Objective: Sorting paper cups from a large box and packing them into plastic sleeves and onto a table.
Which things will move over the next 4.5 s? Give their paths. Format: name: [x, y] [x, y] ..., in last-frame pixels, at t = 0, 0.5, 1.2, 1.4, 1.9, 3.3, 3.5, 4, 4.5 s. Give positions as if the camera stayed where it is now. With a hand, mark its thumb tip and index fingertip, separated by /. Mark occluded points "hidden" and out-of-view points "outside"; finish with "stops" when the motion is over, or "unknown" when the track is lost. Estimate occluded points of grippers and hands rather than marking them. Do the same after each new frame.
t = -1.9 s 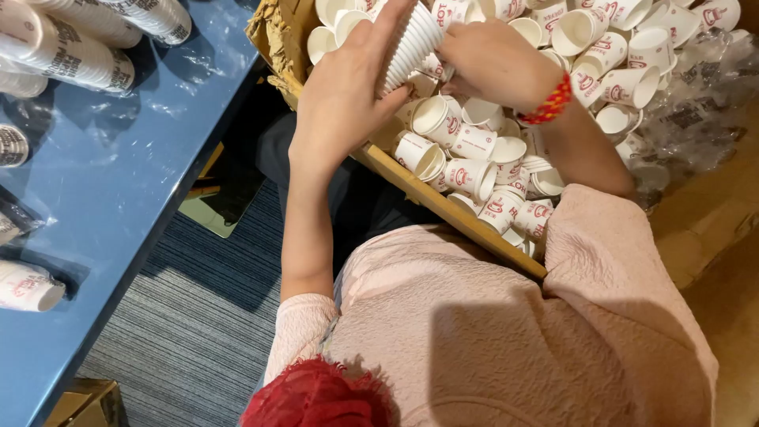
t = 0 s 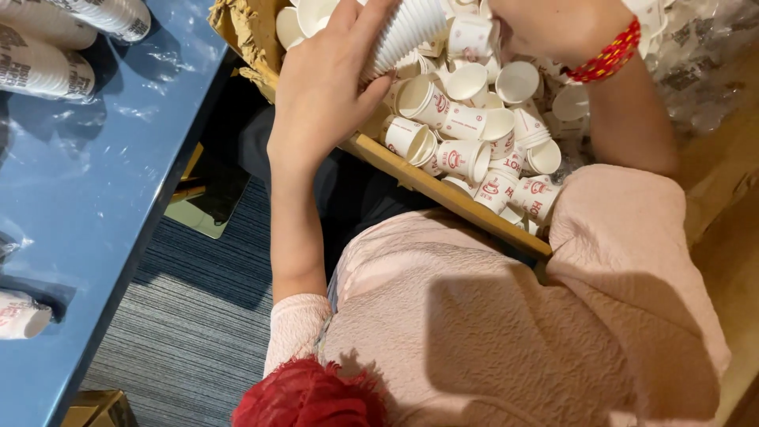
tall stack of white paper cups: [406, 31] [397, 24] [379, 18] [376, 24] [372, 13] [278, 0] outside outside outside
left hand: [390, 76]/outside [384, 73]/outside [369, 75]/outside [368, 80]/outside [379, 83]/outside outside outside outside outside

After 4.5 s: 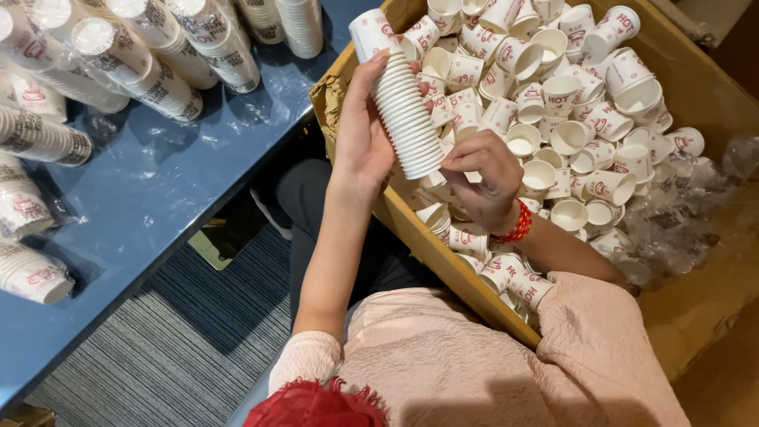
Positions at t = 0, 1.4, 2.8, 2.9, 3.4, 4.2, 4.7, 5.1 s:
tall stack of white paper cups: [397, 97] [391, 99] [412, 109] [410, 107] [407, 112] [404, 105] [408, 112] [418, 124]
left hand: [374, 58]/[405, 54] [378, 65]/[386, 46] [428, 83]/[414, 47] [426, 82]/[416, 50] [421, 79]/[416, 58] [410, 71]/[408, 48] [399, 77]/[397, 39] [398, 82]/[409, 85]
right hand: [441, 162]/[452, 163] [428, 163]/[439, 167] [409, 185]/[417, 180] [408, 185]/[417, 180] [412, 186]/[421, 180] [424, 179]/[436, 176] [436, 171]/[451, 171] [446, 168]/[461, 172]

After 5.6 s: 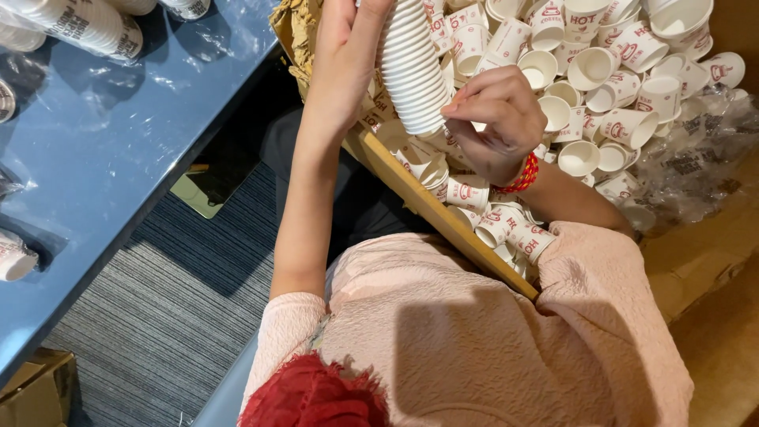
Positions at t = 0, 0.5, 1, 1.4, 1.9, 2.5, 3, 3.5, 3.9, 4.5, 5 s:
right hand: [443, 107]/[452, 108] [437, 105]/[448, 107] [431, 106]/[437, 103] [437, 104]/[435, 93] [433, 104]/[431, 92] [430, 107]/[433, 83] [428, 107]/[433, 83] [430, 105]/[436, 78] [434, 106]/[431, 78] [429, 104]/[442, 74] [434, 104]/[442, 74]

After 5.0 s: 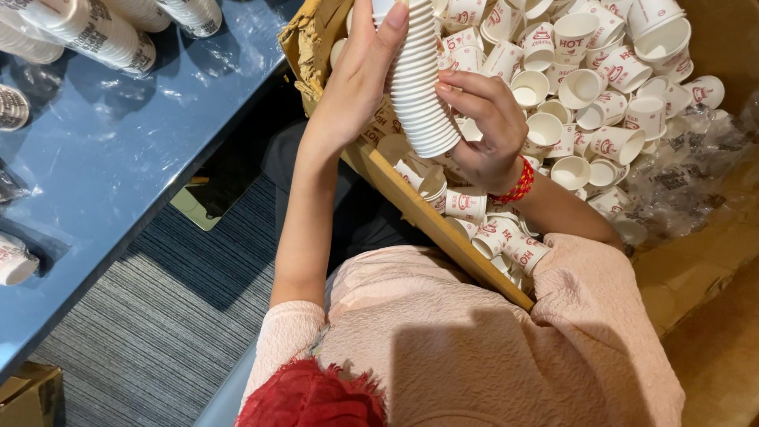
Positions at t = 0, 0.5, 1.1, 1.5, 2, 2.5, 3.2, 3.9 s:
left hand: [392, 18]/outside [396, 23]/outside [402, 28]/outside [405, 29]/outside [411, 34]/outside [414, 34]/outside [435, 60]/outside [427, 54]/outside
right hand: [435, 115]/[443, 87] [433, 116]/[441, 78] [422, 122]/[441, 71] [422, 123]/[442, 70] [413, 128]/[444, 66] [408, 130]/[447, 64] [411, 130]/[447, 65] [404, 153]/[432, 91]

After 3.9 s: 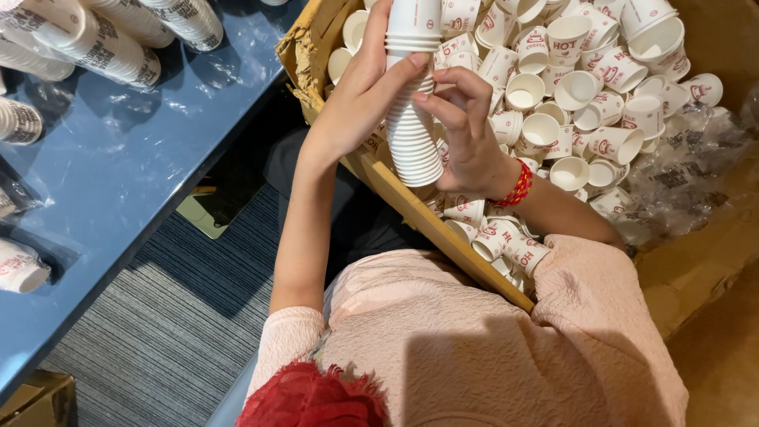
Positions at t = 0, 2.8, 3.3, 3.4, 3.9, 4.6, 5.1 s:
tall stack of white paper cups: [412, 90] [113, 175] [99, 139] [83, 156] [50, 197] stops
clear printed plastic sleeve: hidden hidden hidden hidden [201, 51] [209, 84] [217, 93]
left hand: [417, 59]/outside [128, 128]/[164, 131] [162, 95]/[119, 95] [167, 111]/[94, 115] [168, 156]/[94, 183] [246, 170]/[259, 140] [199, 168]/[201, 158]

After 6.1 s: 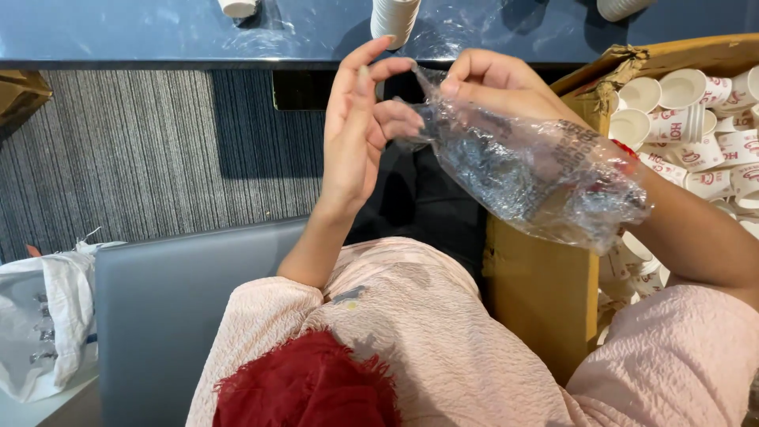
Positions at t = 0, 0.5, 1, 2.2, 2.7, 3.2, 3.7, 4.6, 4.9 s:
tall stack of white paper cups: [394, 19] [394, 19] [394, 19] [394, 19] outside [463, 78] [586, 191] [650, 143] [728, 103]
clear printed plastic sleeve: [531, 168] [487, 168] outside outside [421, 8] [411, 124] [472, 213] [505, 147] [551, 115]
left hand: [379, 85]/[397, 57] [433, 131]/[434, 125] outside [359, 23]/[357, 27] [373, 24]/[370, 24] [390, 27]/[388, 29] [494, 72]/[498, 73] [456, 183]/[442, 73] [466, 191]/[444, 69]
right hand: [448, 96]/[447, 102] [477, 53]/[481, 65] outside outside [421, 11]/outside [410, 53]/[422, 24] [498, 141]/[477, 148] [504, 154]/[514, 140] [530, 134]/[559, 127]

